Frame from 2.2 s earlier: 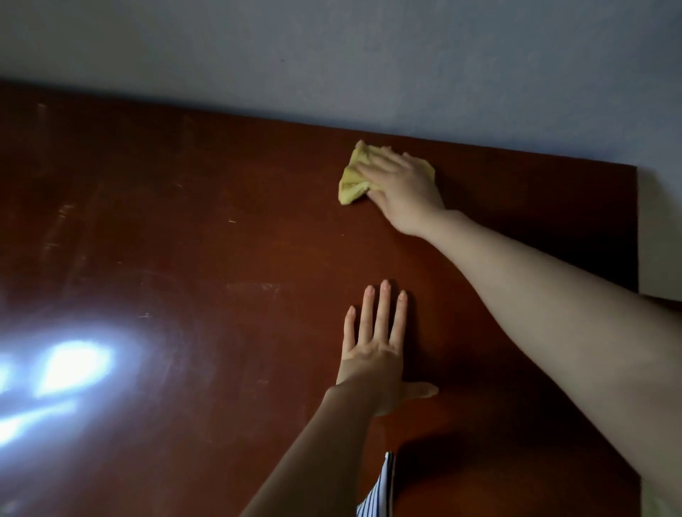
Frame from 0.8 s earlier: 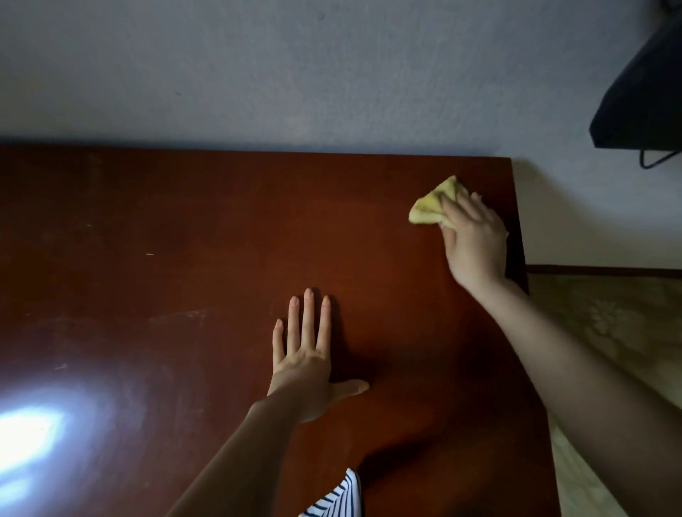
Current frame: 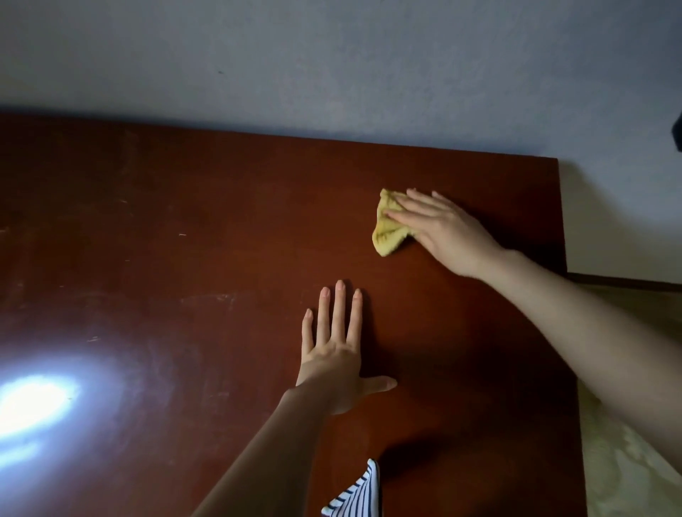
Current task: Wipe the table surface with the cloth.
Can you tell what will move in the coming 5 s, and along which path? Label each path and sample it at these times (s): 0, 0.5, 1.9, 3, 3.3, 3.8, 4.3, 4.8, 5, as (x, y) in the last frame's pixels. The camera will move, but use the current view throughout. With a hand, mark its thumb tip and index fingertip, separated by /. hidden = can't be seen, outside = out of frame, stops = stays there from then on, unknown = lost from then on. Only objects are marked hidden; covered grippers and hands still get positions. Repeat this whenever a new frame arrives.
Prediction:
yellow cloth: (396, 221) (350, 155) (307, 311) (235, 445) (253, 515) outside outside outside outside
left hand: (395, 378)/(355, 289) (395, 374)/(350, 287) (282, 475)/(234, 421) outside outside outside outside outside outside
right hand: (411, 231)/(388, 205) (351, 163)/(338, 139) (335, 321)/(296, 299) (240, 464)/(210, 433) outside/(222, 511) outside outside outside outside

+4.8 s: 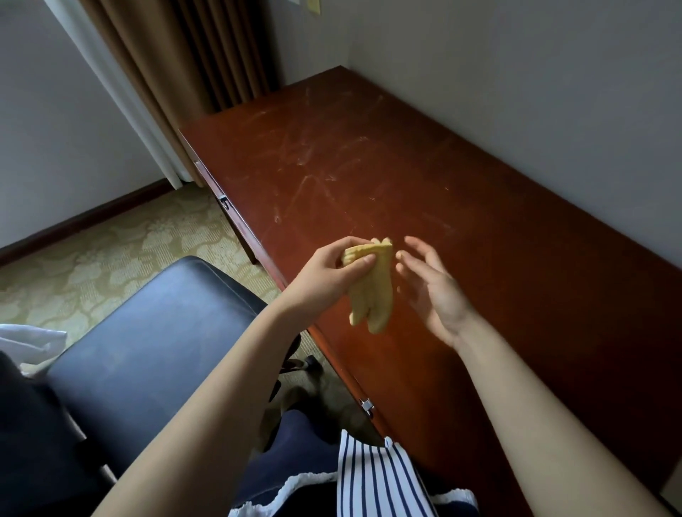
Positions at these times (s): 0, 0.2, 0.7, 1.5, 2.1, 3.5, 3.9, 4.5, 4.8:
yellow cloth: (371, 282) (367, 312) (440, 304) (407, 283) (343, 253) (415, 268) (401, 362) (517, 343) (511, 296)
left hand: (375, 256)/(381, 252) (370, 266)/(376, 265) (354, 305)/(351, 296) (337, 339)/(308, 285) (313, 314)/(297, 278) (351, 320)/(345, 288) (363, 335)/(352, 302) (404, 348)/(399, 312) (397, 348)/(397, 315)
right hand: (397, 254)/(397, 239) (390, 281)/(361, 289) (438, 291)/(440, 294) (394, 304)/(391, 276) (321, 273)/(319, 251) (390, 275)/(396, 275) (385, 394)/(378, 373) (515, 372)/(497, 332) (493, 302)/(498, 295)

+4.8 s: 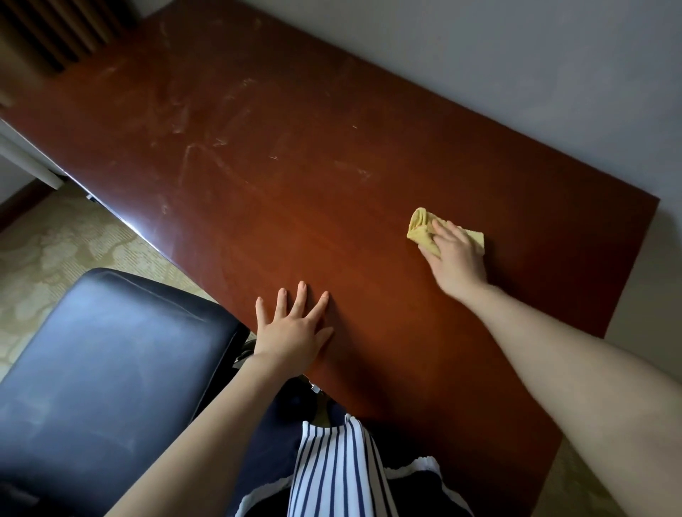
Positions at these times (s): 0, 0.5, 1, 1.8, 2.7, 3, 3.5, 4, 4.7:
yellow cloth: (437, 233) (405, 333) (491, 407) (445, 277) (350, 199) (370, 163) (395, 228) (461, 145) (401, 194)
left hand: (332, 322)/(326, 285) (329, 316)/(325, 282) (369, 339)/(372, 297) (360, 323)/(357, 276) (301, 196)/(300, 166) (297, 185)/(302, 160) (359, 172)/(359, 149) (363, 168)/(354, 140) (361, 165)/(356, 142)
right hand: (420, 245)/(425, 234) (389, 366)/(378, 335) (507, 436)/(468, 417) (414, 284)/(420, 281) (341, 216)/(331, 195) (344, 164)/(354, 162) (388, 249)/(374, 224) (443, 150)/(449, 145) (388, 212)/(379, 195)

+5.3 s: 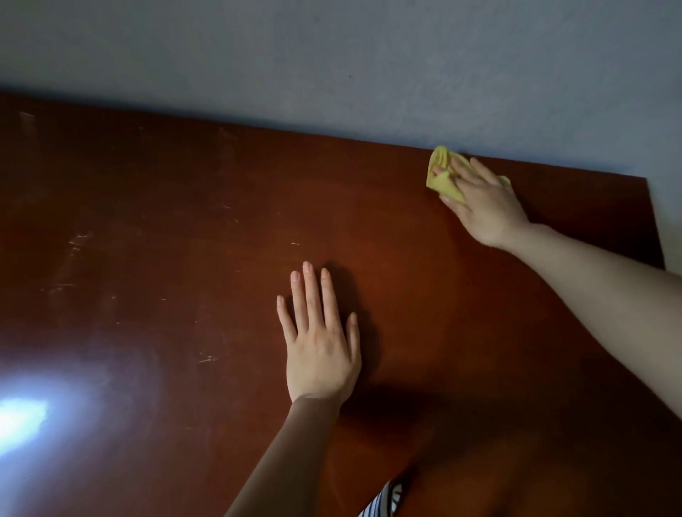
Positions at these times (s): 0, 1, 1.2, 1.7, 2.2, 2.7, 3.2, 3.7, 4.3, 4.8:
yellow cloth: (456, 176) (453, 269) (458, 205) (358, 161) (307, 283) (358, 218) (285, 169) (334, 308) (364, 174) (302, 330)
left hand: (348, 310)/(319, 271) (347, 310)/(319, 272) (348, 311)/(319, 272) (359, 313)/(311, 267) (320, 368)/(255, 306) (320, 403)/(264, 309) (318, 407)/(264, 315) (318, 402)/(261, 309) (316, 399)/(261, 308) (291, 451)/(214, 373)
right hand: (442, 195)/(437, 169) (453, 288)/(435, 268) (452, 217)/(441, 195) (333, 182)/(332, 158) (298, 321)/(272, 291) (366, 238)/(340, 210) (265, 192)/(269, 171) (342, 341)/(311, 314) (360, 193)/(357, 170) (286, 368)/(283, 334)

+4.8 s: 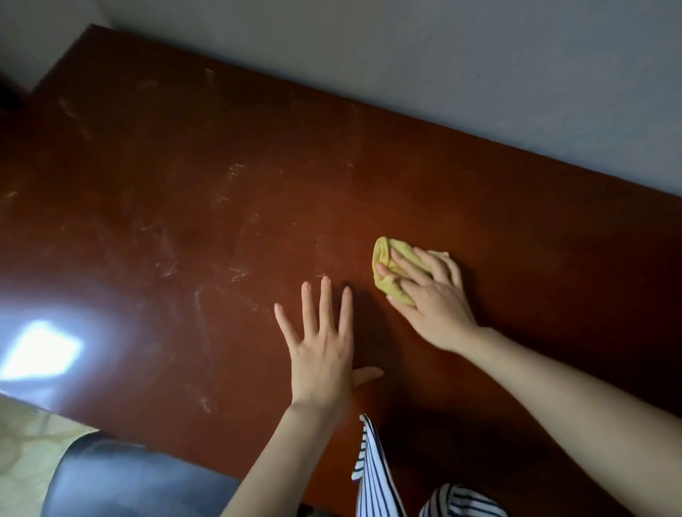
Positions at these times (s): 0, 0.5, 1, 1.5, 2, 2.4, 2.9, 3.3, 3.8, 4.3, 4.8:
yellow cloth: (403, 270) (378, 334) (358, 230) (362, 424) (388, 416) (328, 404) (290, 480) (145, 440) (261, 459) (327, 376) (241, 282)
left hand: (382, 360)/(342, 279) (348, 458)/(295, 363) (339, 491)/(255, 423) (322, 492)/(210, 449) (313, 509)/(208, 459) outside/(157, 515) outside/(135, 483) outside (218, 485)/(115, 455) (259, 451)/(159, 412) (258, 450)/(160, 409)
right hand: (388, 293)/(381, 273) (413, 360)/(363, 339) (345, 249)/(347, 238) (382, 459)/(337, 449) (422, 427)/(369, 434) (319, 429)/(315, 399) (322, 475)/(271, 506) (165, 436)/(126, 459) (288, 469)/(236, 488) (349, 364)/(311, 384) (241, 303)/(219, 282)

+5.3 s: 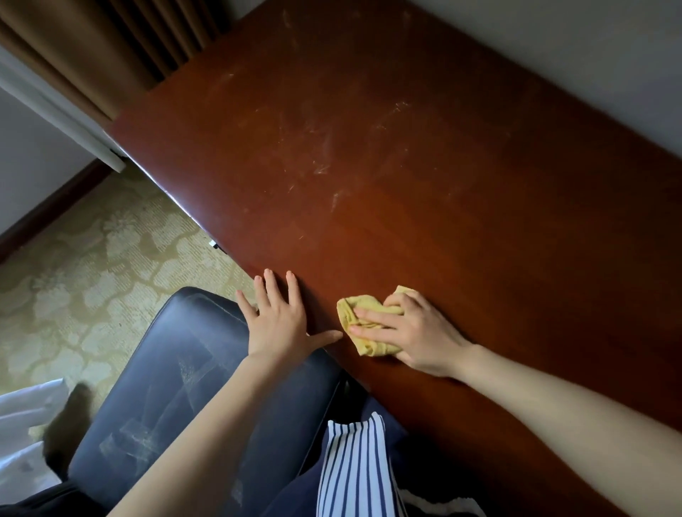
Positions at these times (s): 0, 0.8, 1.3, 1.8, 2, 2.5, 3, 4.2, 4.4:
yellow cloth: (373, 323) (511, 136) (441, 179) (486, 213) (523, 166) (529, 78) (452, 165) (475, 161) (491, 217)
left hand: (342, 329)/(284, 267) (418, 252)/(385, 176) (418, 258)/(386, 181) (463, 221)/(438, 157) (470, 205)/(455, 166) (450, 200)/(445, 161) (446, 196)/(435, 156) (445, 195)/(434, 156) (445, 197)/(441, 160)
right hand: (389, 348)/(353, 328) (507, 152)/(504, 131) (431, 196)/(424, 174) (495, 242)/(475, 206) (521, 191)/(512, 156) (519, 85)/(521, 81) (452, 187)/(437, 165) (463, 181)/(459, 154) (488, 234)/(474, 209)

